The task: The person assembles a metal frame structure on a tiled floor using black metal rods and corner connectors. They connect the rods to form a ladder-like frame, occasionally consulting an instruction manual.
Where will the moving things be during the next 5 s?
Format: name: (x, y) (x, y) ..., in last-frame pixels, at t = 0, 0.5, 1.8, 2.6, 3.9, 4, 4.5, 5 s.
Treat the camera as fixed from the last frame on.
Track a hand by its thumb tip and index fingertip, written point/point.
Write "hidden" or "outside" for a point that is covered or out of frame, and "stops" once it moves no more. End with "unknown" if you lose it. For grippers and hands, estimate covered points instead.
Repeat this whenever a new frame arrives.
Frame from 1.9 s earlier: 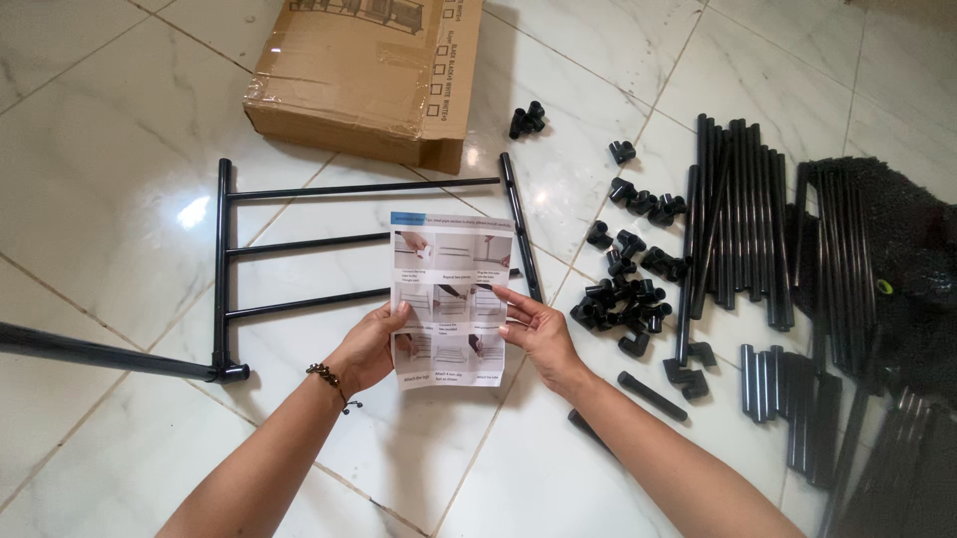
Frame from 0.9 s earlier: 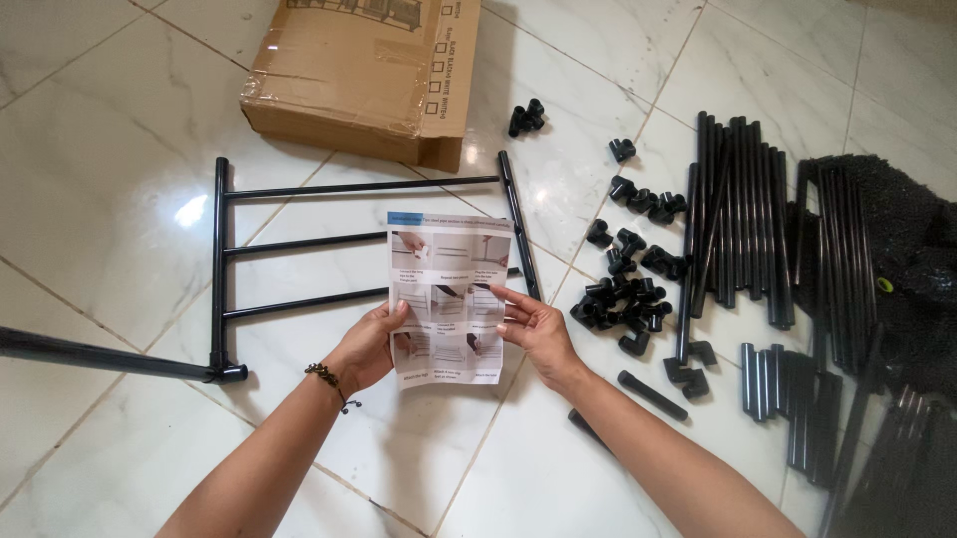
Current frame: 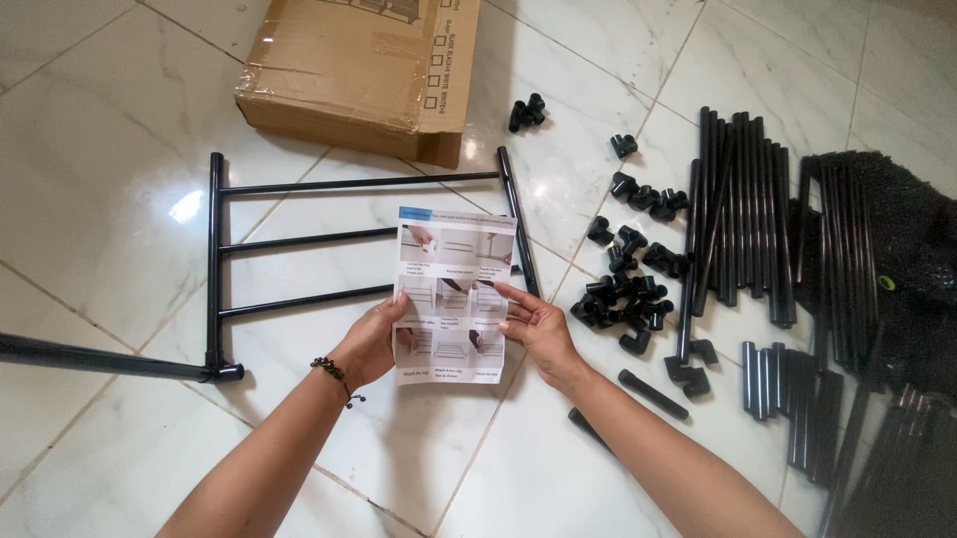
instruction sheet: (453, 296) (485, 270) (591, 176) stops
black side tube with holes: (519, 226) (519, 226) (532, 223) (535, 224) (475, 195) (464, 193) (426, 183) (405, 177)
black corner connector: hidden hidden hidden hidden (549, 310) (547, 310) (530, 302) (523, 303)
left hand: (403, 291)/(428, 299) (398, 284)/(429, 288) (541, 298)/(550, 272) (537, 272)/(525, 244) (474, 216)/(499, 232) (467, 215)/(491, 230) (429, 203)/(460, 216) (413, 200)/(444, 215)
right hand: (499, 327)/(497, 285) (526, 305)/(531, 267) (614, 349)/(601, 329) (537, 308)/(529, 302) (565, 319)/(560, 302) (562, 320)/(558, 300) (553, 312)/(535, 310) (536, 317)/(537, 296)

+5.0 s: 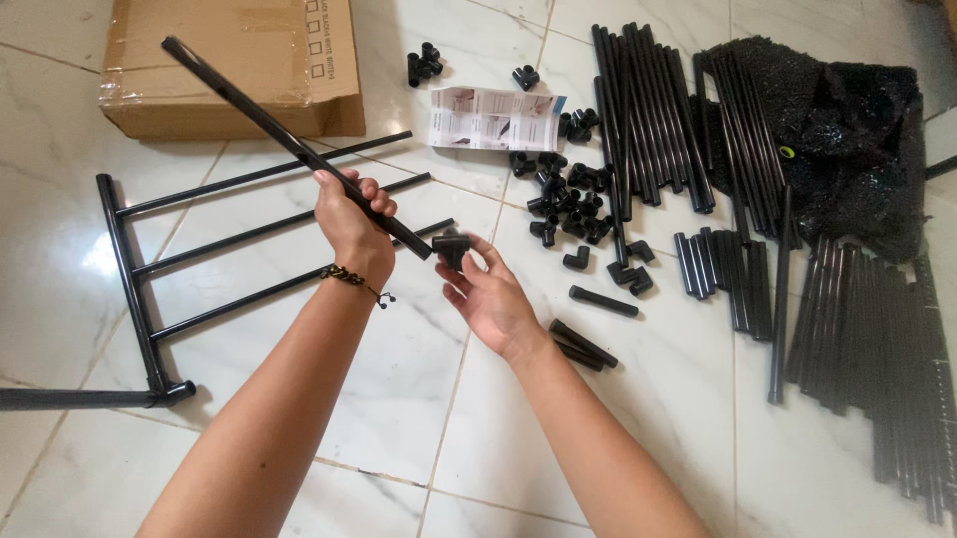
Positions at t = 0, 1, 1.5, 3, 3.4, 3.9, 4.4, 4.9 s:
black side tube with holes: (298, 148) (289, 150) (161, 167) (244, 164) (243, 167) (253, 170) (277, 164) (492, 144)
black corner connector: (452, 248) (382, 265) (352, 273) (423, 262) (423, 272) (428, 297) (436, 271) (437, 269)
left hand: (315, 171)/(352, 179) (318, 196)/(346, 206) (213, 207)/(249, 215) (271, 195)/(307, 203) (274, 198)/(310, 207) (282, 200)/(316, 210) (304, 199)/(336, 210) (446, 205)/(451, 195)
right hand: (466, 257)/(465, 239) (437, 282)/(432, 268) (361, 288)/(335, 262) (411, 270)/(421, 261) (437, 247)/(434, 289) (425, 314)/(420, 282) (450, 280)/(445, 262) (440, 222)/(449, 195)

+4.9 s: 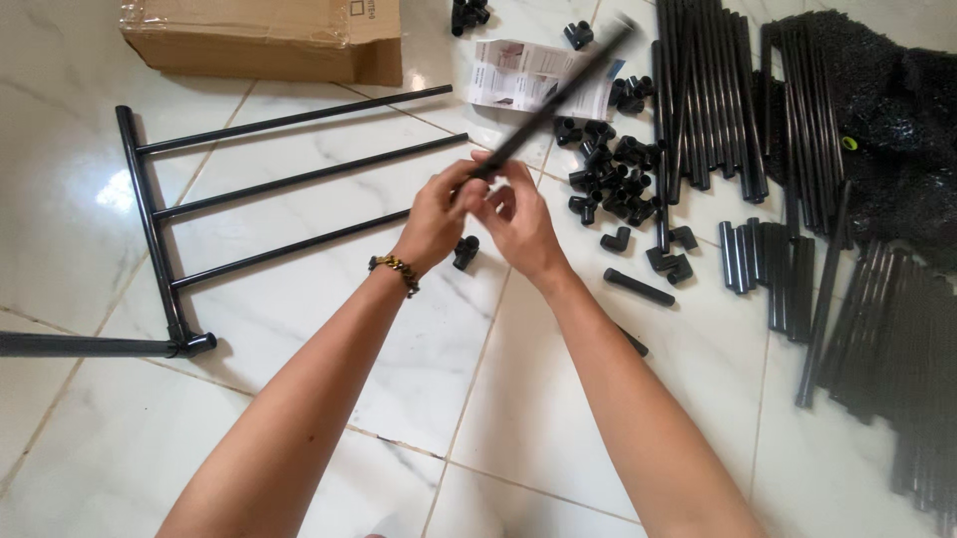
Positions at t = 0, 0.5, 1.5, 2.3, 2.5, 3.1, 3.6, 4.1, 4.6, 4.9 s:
black side tube with holes: (535, 120) (622, 179) (605, 188) (591, 188) (586, 189) (579, 180) (584, 181) (593, 182) (623, 174) (613, 177)
black corner connector: (465, 251) (469, 256) (428, 224) (439, 228) (439, 227) (441, 231) (454, 235) (465, 238) (460, 235) (449, 233)
left hand: (479, 183)/(484, 171) (473, 265)/(480, 242) (423, 222)/(429, 209) (426, 228)/(423, 222) (427, 232)/(425, 221) (434, 232)/(447, 242) (453, 255)/(451, 235) (462, 256)/(455, 240) (457, 250)/(446, 224) (451, 251)/(434, 227)
right hand: (472, 201)/(483, 172) (568, 179)/(564, 182) (559, 186)/(555, 191) (546, 190)/(541, 193) (542, 192)/(538, 195) (530, 188)/(530, 191) (531, 191)/(533, 194) (541, 194)/(543, 197) (561, 186)/(562, 188) (557, 189)/(561, 190)

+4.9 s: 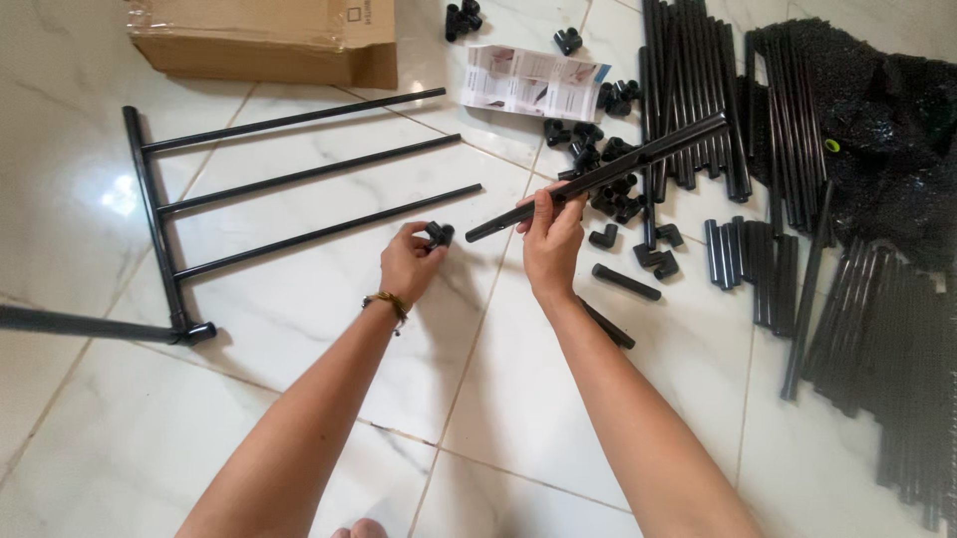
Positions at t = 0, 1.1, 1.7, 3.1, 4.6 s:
black side tube with holes: (595, 178) (564, 171) (527, 175) (559, 126) (472, 143)
black corner connector: (438, 235) (430, 243) (432, 247) (466, 269) (507, 250)
left hand: (441, 252)/(424, 228) (435, 259)/(424, 235) (433, 261)/(426, 237) (471, 242)/(481, 268) (384, 244)/(384, 209)
right hand: (542, 189)/(546, 191) (497, 192)/(526, 183) (458, 214)/(481, 201) (529, 108)/(537, 148) (495, 207)/(501, 191)

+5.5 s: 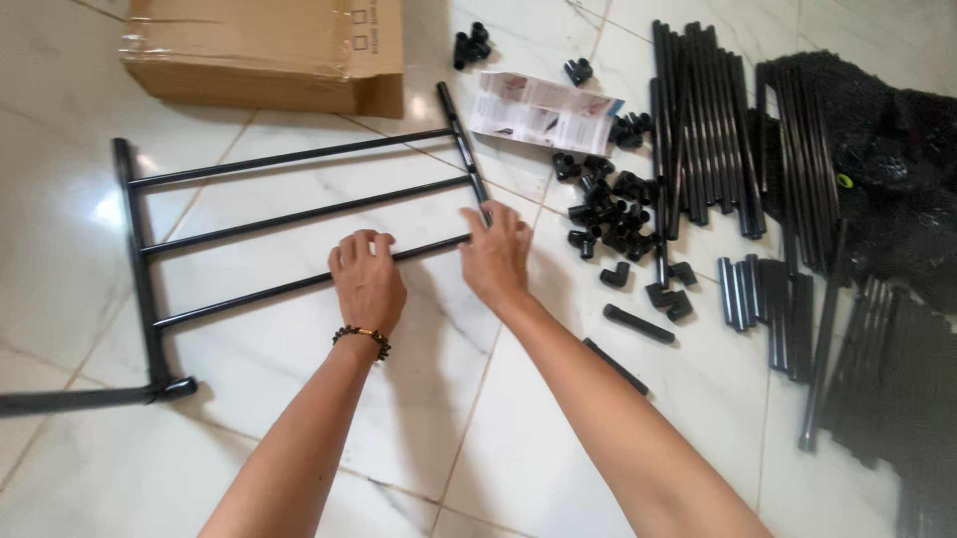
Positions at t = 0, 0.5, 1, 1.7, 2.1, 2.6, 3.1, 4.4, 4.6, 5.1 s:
black side tube with holes: (473, 172) (498, 186) (498, 186) (498, 186) (498, 186) (498, 186) (498, 186) (487, 174) (489, 165) (482, 156)
black ladder-like rod frame: (299, 218) (292, 229) (301, 249) (312, 225) (430, 132) (504, 67) (593, 45) outside (639, 17) (649, 30)
black corner connector: (525, 272) (530, 269) (530, 269) (530, 269) (530, 269) (530, 269) (530, 269) (532, 255) (524, 244) (493, 218)
left hand: (378, 265)/(388, 243) (221, 312)/(230, 291) (172, 314)/(177, 326) (217, 13)/(200, 69) outside outside outside (536, 266)/(499, 229) (529, 250)/(503, 219) (505, 239)/(477, 216)
right hand: (463, 249)/(465, 211) (330, 314)/(313, 273) (369, 345)/(350, 296) (501, 264)/(453, 178) (396, 176)/(406, 130) (517, 134)/(504, 122) (580, 118)/(575, 123) (614, 106)/(610, 109) (612, 103)/(609, 110) (610, 100)/(610, 103)

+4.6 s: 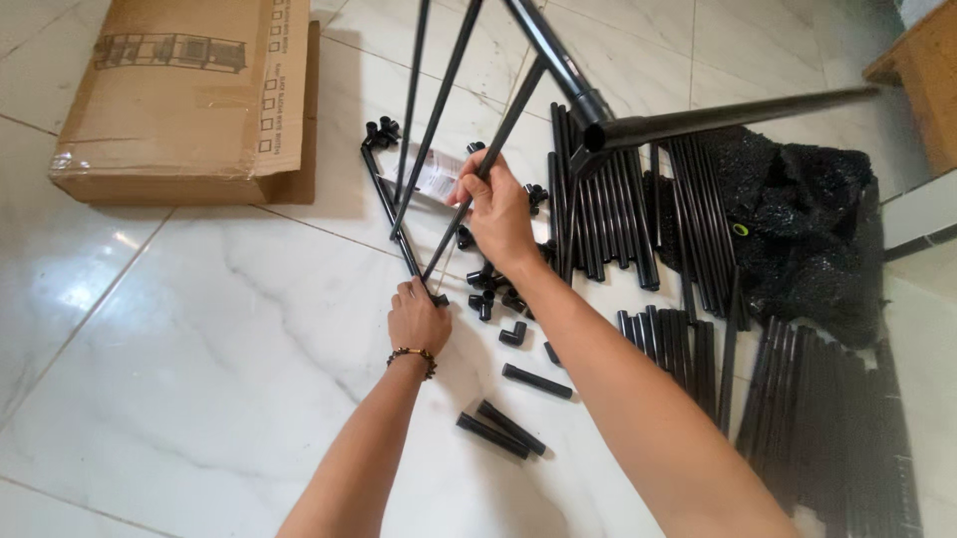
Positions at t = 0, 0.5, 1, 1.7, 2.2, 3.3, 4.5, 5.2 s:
black side tube with holes: (399, 229) (398, 219) (330, 153) outside hidden outside (190, 459) (169, 375)
black ladder-like rod frame: (440, 105) (451, 115) (433, 47) outside (25, 39) (318, 302) (351, 298) (332, 281)
black corner connector: (438, 302) (398, 282) (350, 259) outside outside (49, 414) (65, 344) (80, 265)
left hand: (445, 307)/(416, 279) (426, 297)/(398, 277) (360, 219)/(358, 236) outside outside (76, 341)/(102, 351) (125, 381)/(145, 368) (141, 320)/(127, 282)
right hand: (465, 173)/(463, 179) (460, 170)/(461, 173) (458, 128)/(462, 129) (361, 61)/(356, 61) (230, 77)/(199, 94) (312, 187)/(321, 192) (335, 220)/(342, 235) (304, 221)/(321, 222)

